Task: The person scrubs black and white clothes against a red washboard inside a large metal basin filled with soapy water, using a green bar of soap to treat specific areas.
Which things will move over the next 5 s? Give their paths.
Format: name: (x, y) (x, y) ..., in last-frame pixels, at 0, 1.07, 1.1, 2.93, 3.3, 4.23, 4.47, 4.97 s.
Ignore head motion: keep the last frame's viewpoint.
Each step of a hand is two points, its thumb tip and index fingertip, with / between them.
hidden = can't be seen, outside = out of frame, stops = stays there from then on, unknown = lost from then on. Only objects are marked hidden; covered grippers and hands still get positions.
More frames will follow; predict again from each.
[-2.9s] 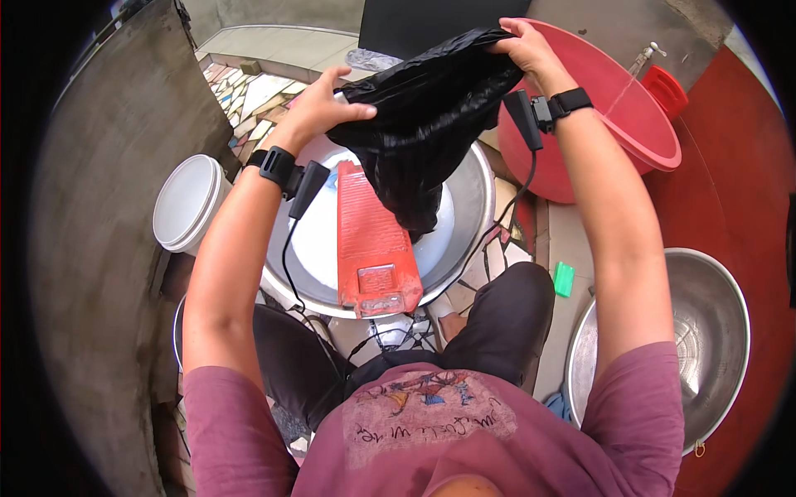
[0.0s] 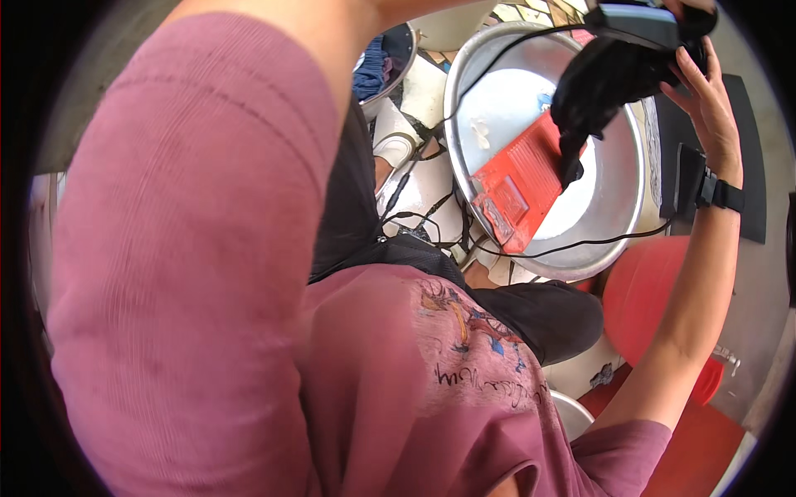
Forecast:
black garment: (609, 81) (615, 126) (614, 123) (607, 94) (564, 122) (518, 85) (509, 76) (516, 84)
left hand: (695, 15)/(695, 19) (366, 164)/(370, 158) (362, 164)/(366, 159) (594, 95)/(590, 72) (570, 55)/(569, 57) (488, 110)/(503, 107) (482, 98)/(490, 92) (525, 53)/(526, 50)
right hand: (680, 47)/(689, 39) (680, 114)/(686, 112) (679, 115)/(685, 112) unknown

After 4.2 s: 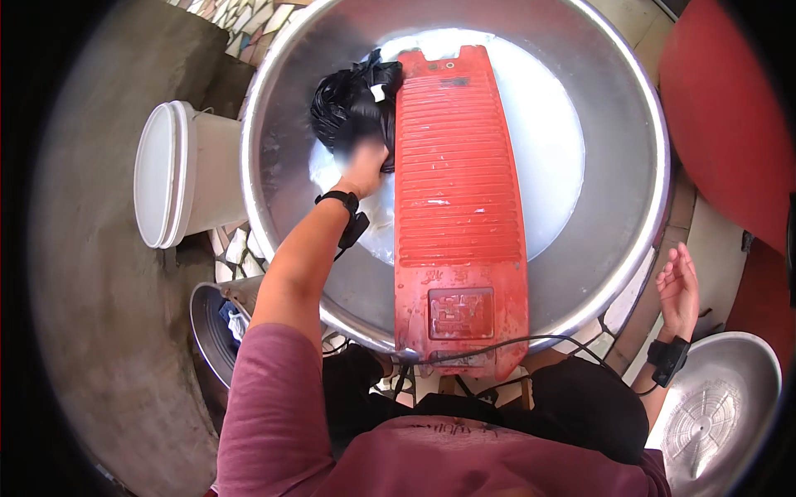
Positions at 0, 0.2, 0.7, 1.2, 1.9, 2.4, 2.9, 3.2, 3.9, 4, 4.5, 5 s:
black garment: (354, 106) (347, 101) (330, 138) outside (450, 179) (455, 191) (445, 184) (456, 84) (434, 156) (435, 162) (434, 181) (420, 80)
green soap bar: (673, 313) (673, 313) (673, 313) (675, 295) (623, 197) (465, 96) (484, 145) (584, 116) (433, 187) (408, 236) (474, 120) (559, 120)
left hand: (372, 164)/(378, 140) (361, 152)/(360, 133) (280, 127)/(284, 113) unknown
right hand: (684, 256)/(679, 240) (684, 251)/(679, 237) (677, 273)/(678, 266) (665, 284)/(686, 284) (603, 225)/(621, 175) (460, 119)/(451, 98) (480, 165)/(469, 132) (581, 86)/(574, 75) (435, 214)/(426, 180) (419, 254)/(398, 227) (468, 142)/(456, 112) (558, 87)/(550, 80)

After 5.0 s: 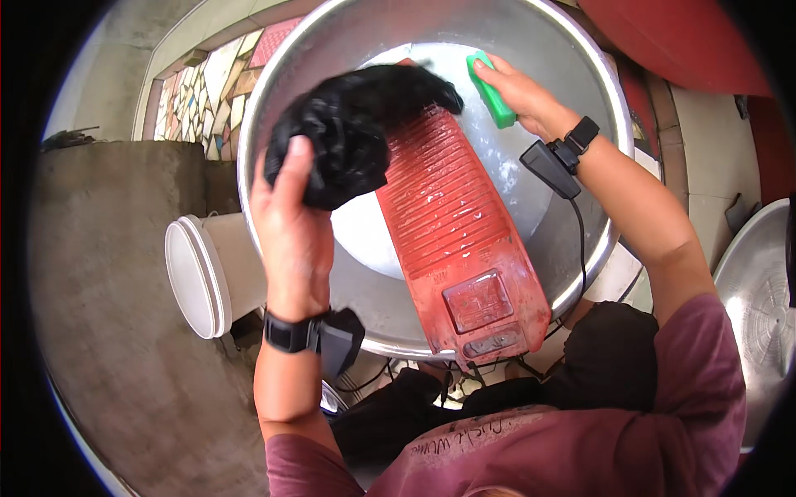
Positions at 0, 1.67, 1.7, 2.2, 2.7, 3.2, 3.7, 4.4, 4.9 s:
black garment: (351, 124) (428, 202) (428, 202) (412, 227) (414, 194) (416, 204) (314, 118) (418, 184) (417, 197)
green soap bar: (490, 91) (416, 285) (415, 264) (450, 149) (399, 309) (450, 130) (480, 107) (392, 238) (684, 103)
left hand: (301, 141)/(311, 116) (368, 274)/(368, 276) (371, 273)/(371, 274) (400, 272)/(403, 252) (390, 305)/(405, 292) (422, 310)/(406, 273) (203, 166)/(239, 129) (402, 299)/(408, 278) (396, 268)/(403, 258)
right hand: (473, 63)/(473, 58) (447, 316)/(421, 314) (443, 294)/(419, 288) (445, 159)/(424, 125) (426, 316)/(402, 312) (432, 120)/(428, 100) (471, 75)/(464, 67) (412, 251)/(389, 238) (667, 107)/(682, 85)

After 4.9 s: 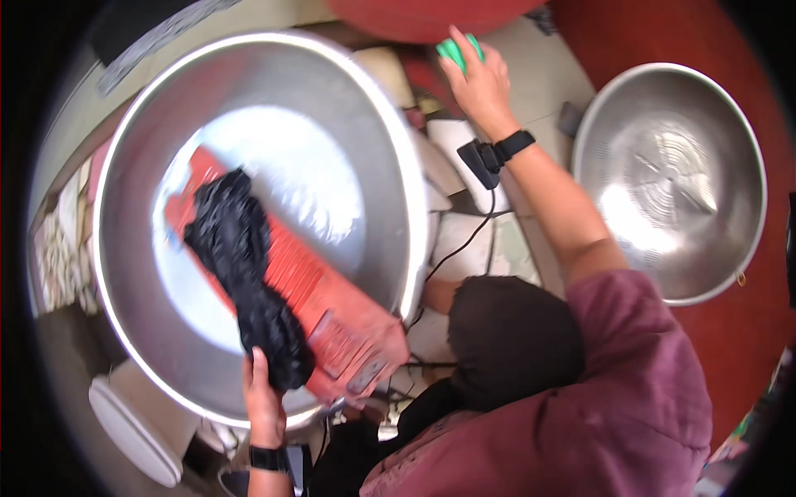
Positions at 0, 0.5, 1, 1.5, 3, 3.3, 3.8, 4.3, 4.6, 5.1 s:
black garment: (249, 273) (247, 266) (184, 299) (259, 272) (277, 233) (271, 228) (271, 228) (265, 236) (305, 271) (277, 247)
green soap bar: (459, 52) (533, 123) (535, 147) stops
left hand: (258, 347)/(264, 334) (272, 349)/(260, 323) (179, 345)/(138, 297) (231, 373)/(211, 339) (239, 258)/(245, 265) (233, 241)/(197, 252) (233, 239)/(224, 232) (252, 253)/(231, 242) (311, 298)/(282, 272) (274, 263)/(252, 250)
right hand: (446, 66)/(457, 36) (519, 123)/(540, 106) (245, 198)/(246, 230) (252, 230)/(229, 217) (278, 230)/(258, 192) (278, 220)/(238, 183) (247, 235)/(232, 213) (268, 238)/(250, 223) (320, 259)/(294, 255) (282, 242)/(261, 235)

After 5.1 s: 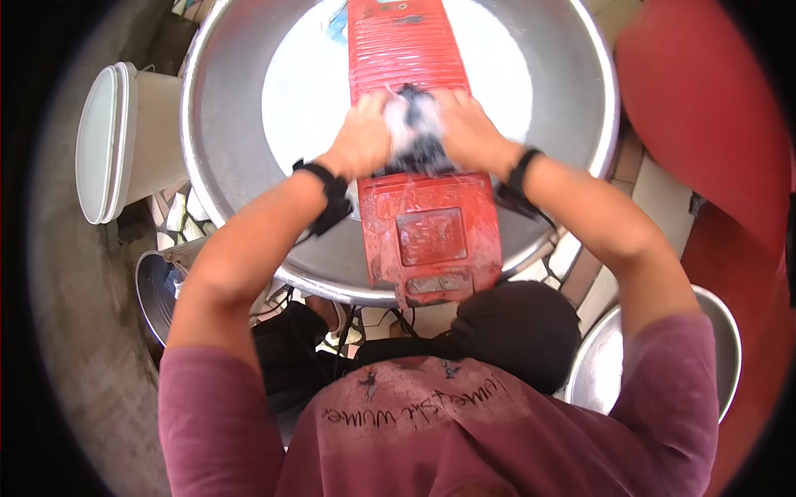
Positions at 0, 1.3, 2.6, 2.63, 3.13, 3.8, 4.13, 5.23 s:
black garment: (414, 130) (422, 161) (428, 190) (431, 190) (425, 154) (415, 154) (409, 131) (299, 61)
left hand: (418, 142)/(406, 113) (413, 163)/(403, 128) (425, 191)/(415, 160) (433, 211)/(424, 176) (420, 145)/(412, 122) (424, 175)/(416, 132) (416, 141)/(402, 112) (291, 78)/(262, 69)
right hand: (437, 136)/(428, 113) (431, 171)/(430, 137) (443, 182)/(426, 160) (450, 196)/(431, 174) (440, 148)/(425, 125) (437, 170)/(429, 131) (427, 140)/(423, 109) (525, 94)/(556, 45)

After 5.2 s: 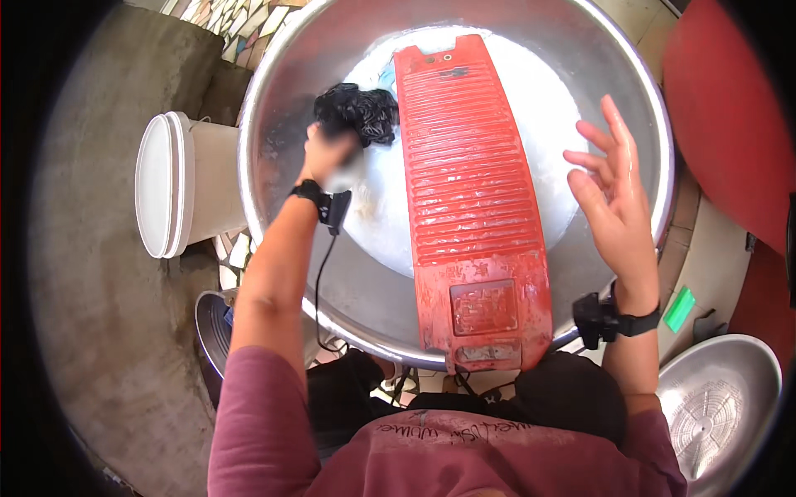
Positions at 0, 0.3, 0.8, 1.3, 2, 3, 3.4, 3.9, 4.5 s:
black garment: (356, 116) (374, 124) (354, 169) (317, 84) (370, 115) (478, 238) (480, 188) (485, 188) (474, 219)
left hand: (350, 134)/(321, 122) (367, 166)/(375, 139) (312, 130)/(308, 126) (233, 69)/(246, 78) (359, 178)/(356, 163) (433, 316)/(411, 127) (414, 182)/(433, 139) (499, 128)/(475, 102) (451, 287)/(465, 252)
right hand: (576, 170)/(606, 103) (541, 202)/(542, 140) (543, 214)/(533, 167) (556, 214)/(544, 169) (536, 223)/(528, 182) (527, 149)/(474, 148) (535, 193)/(517, 164) (500, 184)/(488, 150) (507, 291)/(487, 254)

